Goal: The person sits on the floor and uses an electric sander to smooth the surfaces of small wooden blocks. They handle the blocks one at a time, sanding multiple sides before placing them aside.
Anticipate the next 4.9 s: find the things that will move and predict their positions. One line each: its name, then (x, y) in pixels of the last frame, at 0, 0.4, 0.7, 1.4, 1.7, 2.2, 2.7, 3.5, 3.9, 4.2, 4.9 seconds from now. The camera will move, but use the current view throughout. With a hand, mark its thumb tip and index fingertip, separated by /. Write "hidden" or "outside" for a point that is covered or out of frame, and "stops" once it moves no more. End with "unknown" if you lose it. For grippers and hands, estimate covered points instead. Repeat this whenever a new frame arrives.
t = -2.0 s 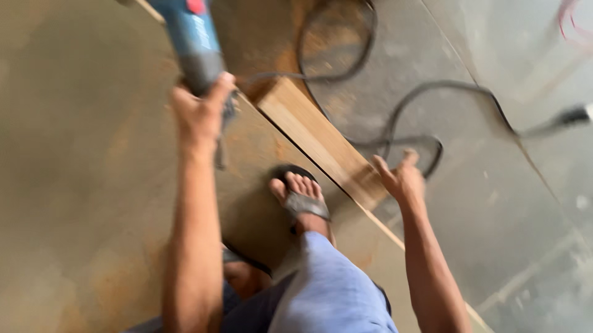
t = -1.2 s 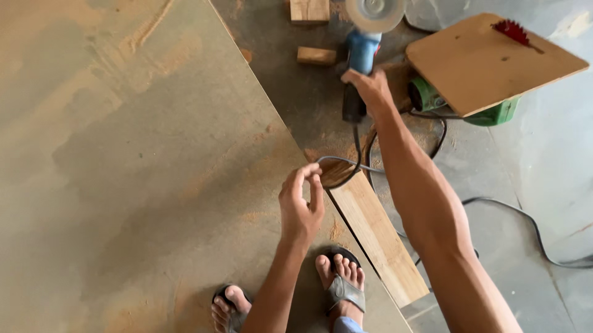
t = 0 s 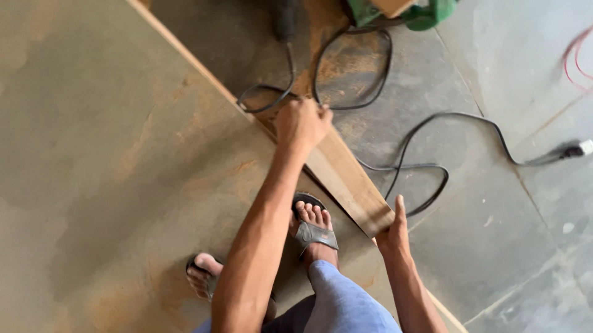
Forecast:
light wooden plank: (339, 176) (276, 103) (119, 137) outside outside (47, 104) (50, 123) outside outside outside outside
left hand: (326, 107)/(315, 121) outside (3, 105)/(31, 144) outside outside (69, 154)/(5, 161) (120, 134)/(43, 97) outside outside outside (1, 139)/outside
right hand: (402, 200)/(376, 201) (369, 146)/(351, 143) (233, 100)/(231, 100) outside outside (152, 55)/(132, 13) (116, 65)/(116, 19) outside outside outside outside

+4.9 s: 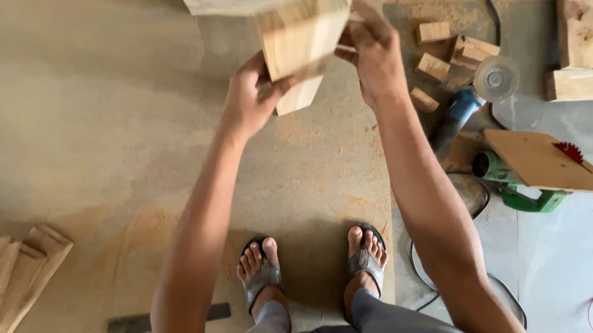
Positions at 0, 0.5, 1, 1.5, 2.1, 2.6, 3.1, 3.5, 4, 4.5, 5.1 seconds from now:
light wooden plank: (301, 51) (265, 90) (280, 61) (291, 74) (221, 66) (226, 73) (221, 69) (232, 70) (221, 84) (220, 83) (234, 70)
left hand: (291, 81)/(286, 60) (232, 51)/(239, 71) (264, 59)/(265, 48) (271, 66)/(278, 53) (166, 53)/(183, 27) (152, 65)/(169, 32) (159, 67)/(174, 35) (185, 71)/(198, 40) (155, 75)/(149, 46) (151, 78)/(138, 49) (184, 72)/(197, 52)
right hand: (355, 30)/(344, 14) (289, 142)/(304, 85) (349, 93)/(286, 99) (342, 106)/(286, 102) (302, 151)/(317, 94) (313, 154)/(323, 112) (323, 139)/(319, 127) (321, 141)/(316, 134) (330, 159)/(321, 133) (333, 161)/(321, 130) (334, 136)/(332, 121)

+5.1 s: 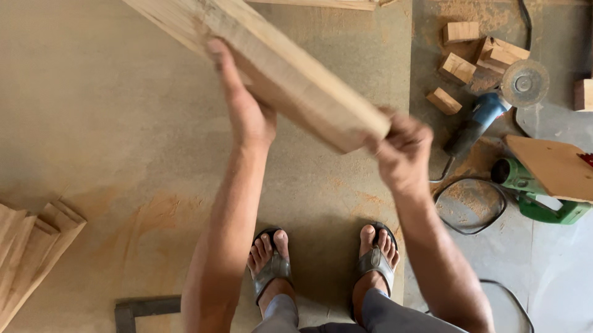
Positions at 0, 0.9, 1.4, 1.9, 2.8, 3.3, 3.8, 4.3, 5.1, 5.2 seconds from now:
blue angle grinder with sanding disc: (488, 108) (488, 108) (507, 92) outside hidden hidden (464, 31) (474, 27) (498, 16) (459, 34)
light wooden plank: (264, 63) (332, 36) (339, 44) (335, 66) (334, 54) (329, 53) (299, 69) (301, 66) (309, 64) (301, 66)
left hand: (216, 64)/(226, 44) (332, 47)/(319, 21) (342, 59)/(340, 46) (323, 75)/(323, 57) (320, 73)/(311, 48) (323, 72)/(317, 31) (314, 79)/(316, 49) (315, 78)/(317, 44) (315, 76)/(317, 45) (311, 80)/(316, 46)
right hand: (363, 135)/(360, 120) (495, 54)/(515, 47) (474, 123)/(472, 124) outside outside (544, 57)/outside (382, 133)/(421, 84) (388, 129)/(428, 80) (392, 122)/(432, 83) (383, 129)/(423, 87)

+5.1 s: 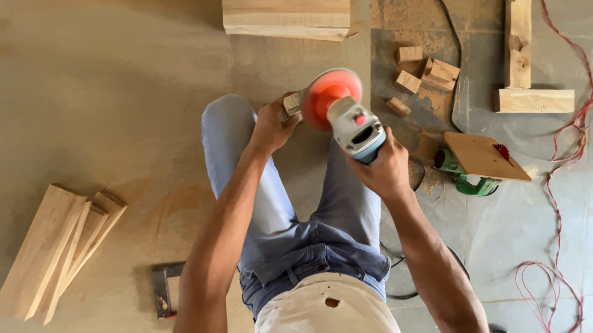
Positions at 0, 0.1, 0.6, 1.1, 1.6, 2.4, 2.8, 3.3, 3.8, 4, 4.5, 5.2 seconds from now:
blue angle grinder with sanding disc: (364, 142) (355, 144) (371, 137) (385, 135) (401, 130) (355, 143) (392, 128) (358, 143) (380, 137) (401, 131) (396, 129) (351, 143)
light wooden plank: (294, 105) (288, 106) (297, 104) (304, 106) (306, 104) (287, 107) (306, 102) (290, 107) (303, 106) (307, 103) (305, 103) (284, 108)
right hand: (347, 151)/(370, 128) (342, 155)/(364, 130) (353, 149)/(374, 126) (365, 144)/(386, 116) (377, 140)/(399, 117) (343, 155)/(365, 129) (369, 140)/(390, 116) (345, 155)/(368, 131) (362, 146)/(384, 123) (376, 140)/(397, 117) (373, 139)/(395, 114) (340, 154)/(360, 129)

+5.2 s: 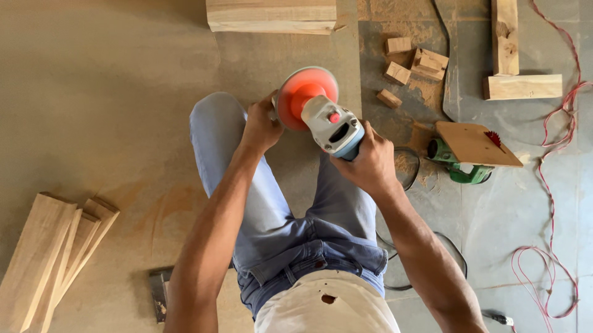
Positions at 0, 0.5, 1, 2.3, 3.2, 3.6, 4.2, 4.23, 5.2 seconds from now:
blue angle grinder with sanding disc: (343, 139) (403, 115) (425, 121) (337, 133) (362, 118) (359, 119) (327, 132) (328, 132) (369, 118)
light wooden plank: (274, 105) (293, 96) (283, 102) (268, 99) (282, 93) (280, 94) (263, 105) (262, 106) (283, 94)
left hand: (282, 114)/(283, 89) (293, 106)/(289, 86) (296, 94)/(288, 60) (273, 104)/(273, 87) (278, 105)/(274, 90) (278, 105)/(274, 89) (265, 109)/(273, 89) (266, 109)/(273, 90) (278, 107)/(274, 91)
right hand: (333, 151)/(352, 124) (378, 126)/(396, 107) (399, 130)/(418, 114) (327, 146)/(347, 120) (344, 127)/(365, 103) (343, 129)/(364, 105) (321, 148)/(339, 117) (321, 148)/(339, 117) (350, 129)/(370, 101)

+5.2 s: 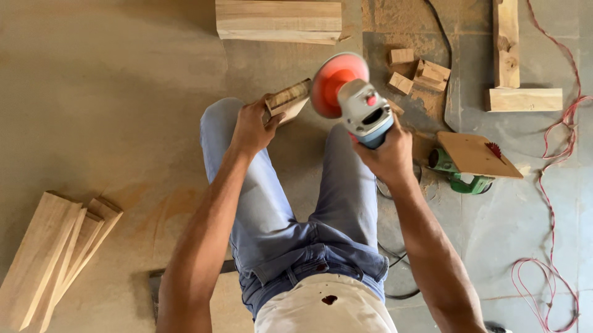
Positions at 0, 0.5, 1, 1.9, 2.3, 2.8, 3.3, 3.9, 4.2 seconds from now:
blue angle grinder with sanding disc: (372, 126) (382, 121) (348, 132) (386, 120) (340, 134) (359, 127) (358, 128) (354, 129) (335, 134)
light wooden plank: (288, 102) (291, 102) (276, 106) (289, 101) (271, 107) (283, 103) (281, 103) (280, 105) hidden
right hand: (353, 137)/(373, 110) (361, 132)/(380, 107) (333, 144)/(355, 122) (361, 130)/(382, 107) (330, 146)/(349, 119) (344, 138)/(363, 113) (344, 140)/(362, 115) (340, 141)/(360, 115) (328, 149)/(345, 120)

